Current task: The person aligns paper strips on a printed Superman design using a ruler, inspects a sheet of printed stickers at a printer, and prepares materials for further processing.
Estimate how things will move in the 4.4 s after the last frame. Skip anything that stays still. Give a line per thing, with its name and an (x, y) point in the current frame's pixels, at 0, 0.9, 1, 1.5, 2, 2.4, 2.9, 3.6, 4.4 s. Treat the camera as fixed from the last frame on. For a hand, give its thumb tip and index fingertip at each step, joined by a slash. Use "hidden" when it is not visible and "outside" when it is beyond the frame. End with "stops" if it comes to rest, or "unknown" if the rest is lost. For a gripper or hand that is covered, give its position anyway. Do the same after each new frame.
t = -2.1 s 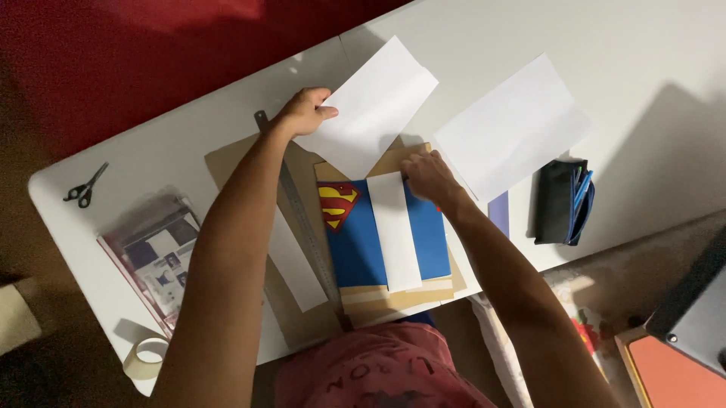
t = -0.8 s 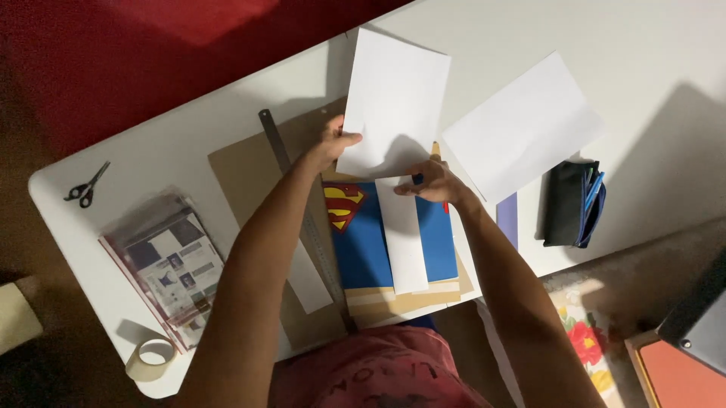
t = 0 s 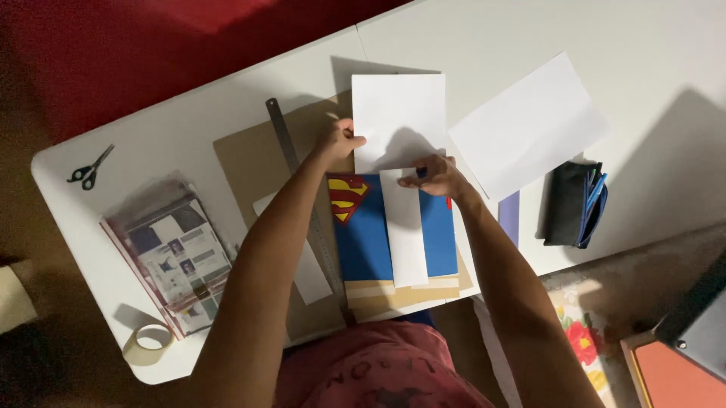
white paper sheet: (398, 120) (383, 134) (383, 132) (386, 133) (396, 146) (409, 143) (390, 151) stops
left hand: (367, 141)/(359, 134) (351, 139)/(354, 121) (359, 135)/(367, 109) (375, 114)/(382, 101) (388, 151)/(395, 138) (394, 148)/(409, 124) (393, 189)/(385, 170) (396, 188)/(387, 169) (396, 182)/(391, 164)
right hand: (397, 182)/(406, 173) (394, 177)/(405, 167) (398, 177)/(408, 164) (399, 178)/(407, 162) (400, 175)/(408, 159) (396, 182)/(409, 156) (400, 210)/(413, 192) (398, 219)/(416, 208) (386, 268)/(409, 247)

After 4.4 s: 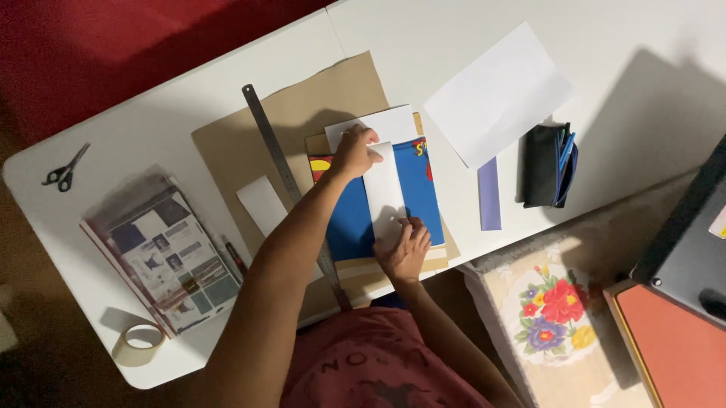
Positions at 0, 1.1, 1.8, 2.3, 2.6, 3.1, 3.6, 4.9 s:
white paper strip: (385, 197) (382, 208) (389, 214) stops
left hand: (382, 160)/(375, 143) (386, 224)/(367, 215) (392, 185)/(385, 162) (394, 184)/(386, 162) (396, 185)/(386, 162) (398, 185)/(387, 161) (414, 197)/(393, 160) (405, 183)/(387, 161)
right hand: (379, 244)/(400, 220) (404, 231)/(404, 220) (403, 229)/(402, 218) (402, 229)/(401, 218) (402, 228)/(402, 218) (405, 241)/(403, 231) (404, 263)/(403, 251) (403, 256)/(421, 241)

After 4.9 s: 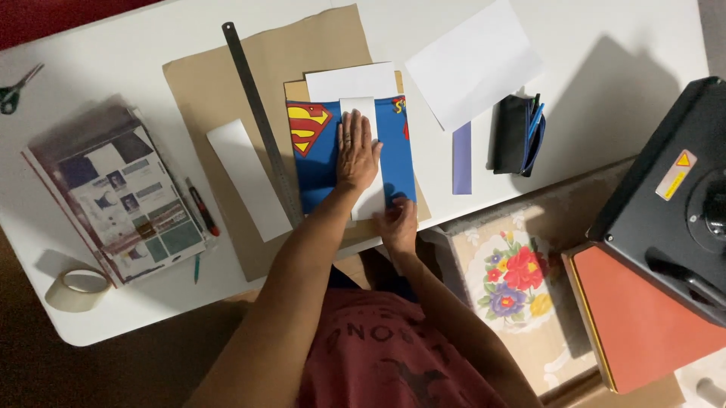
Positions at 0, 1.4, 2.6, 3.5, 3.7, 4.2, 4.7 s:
left hand: (382, 142)/(366, 116) (369, 187)/(361, 123) (384, 167)/(365, 99) (389, 156)/(371, 104) (374, 162)/(352, 121) (325, 258)/(314, 231) (341, 270)/(331, 252)
right hand: (375, 215)/(394, 202) (377, 220)/(387, 210) (349, 253)/(353, 209) (347, 252)/(359, 219) (347, 248)/(363, 221) (390, 286)/(403, 273) (458, 126)/(456, 127)

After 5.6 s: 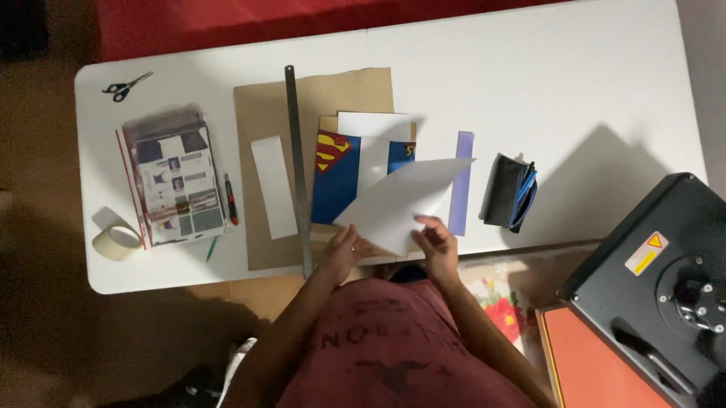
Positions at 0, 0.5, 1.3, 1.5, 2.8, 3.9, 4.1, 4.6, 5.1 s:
white paper sheet: (399, 204) (309, 259) (335, 296) (341, 297) (356, 277) (361, 254) (361, 249) (353, 256) (289, 274)
white paper strip: (373, 161) (373, 161) (373, 161) (373, 161) (365, 196) stops
left hand: (354, 223)/(360, 238) (295, 286)/(294, 293) (325, 320)/(314, 317) (333, 320)/(318, 318) (347, 289)/(335, 289) (357, 252)/(356, 255) (357, 244)/(355, 248) (346, 260)/(332, 273) (269, 293)/(266, 297)
right hand: (413, 233)/(416, 215) (383, 266)/(382, 264) (389, 234)/(378, 218) (389, 229)/(379, 221) (389, 232)/(375, 224) (389, 233)/(375, 224) (389, 233)/(374, 224) (387, 232)/(374, 223) (397, 191)/(395, 174)

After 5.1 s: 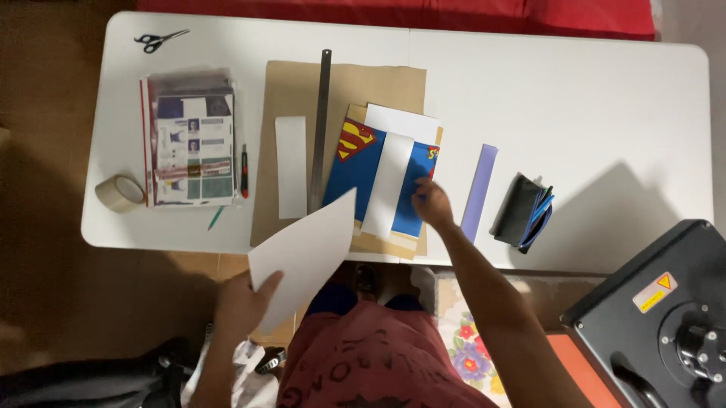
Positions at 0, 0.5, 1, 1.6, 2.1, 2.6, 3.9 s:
white paper sheet: (402, 122) (405, 122) (402, 117) (400, 122) (403, 92) hidden hidden
white paper sheet: (302, 258) (320, 156) (349, 169) (359, 171) (381, 160) (406, 119) (501, 348)
left hand: (279, 274)/(273, 279) (295, 174)/(284, 181) (330, 188)/(319, 207) (340, 191)/(332, 202) (359, 185)/(352, 196) (381, 159)/(378, 167) (485, 311)/(480, 278)
right hand: (416, 196)/(416, 180) (426, 128)/(443, 132) (416, 128)/(446, 119) (423, 137)/(440, 128) (426, 108)/(431, 110) (457, 72)/(468, 73) (615, 340)/(625, 339)

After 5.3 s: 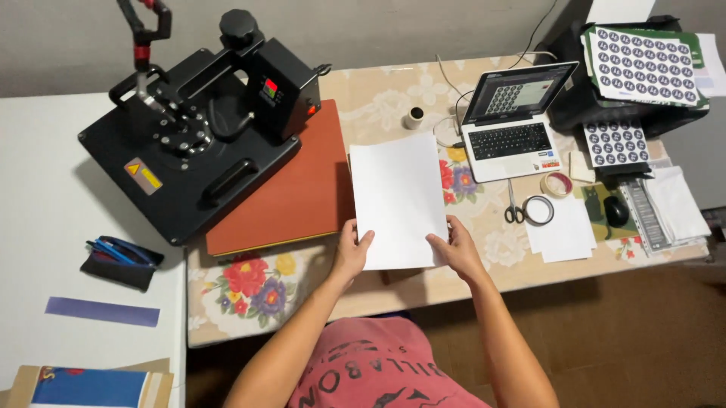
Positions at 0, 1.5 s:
white paper sheet: (398, 203) (379, 113)
left hand: (371, 232)/(363, 222) (368, 275)/(365, 275)
right hand: (429, 236)/(435, 219) (408, 132)/(415, 136)

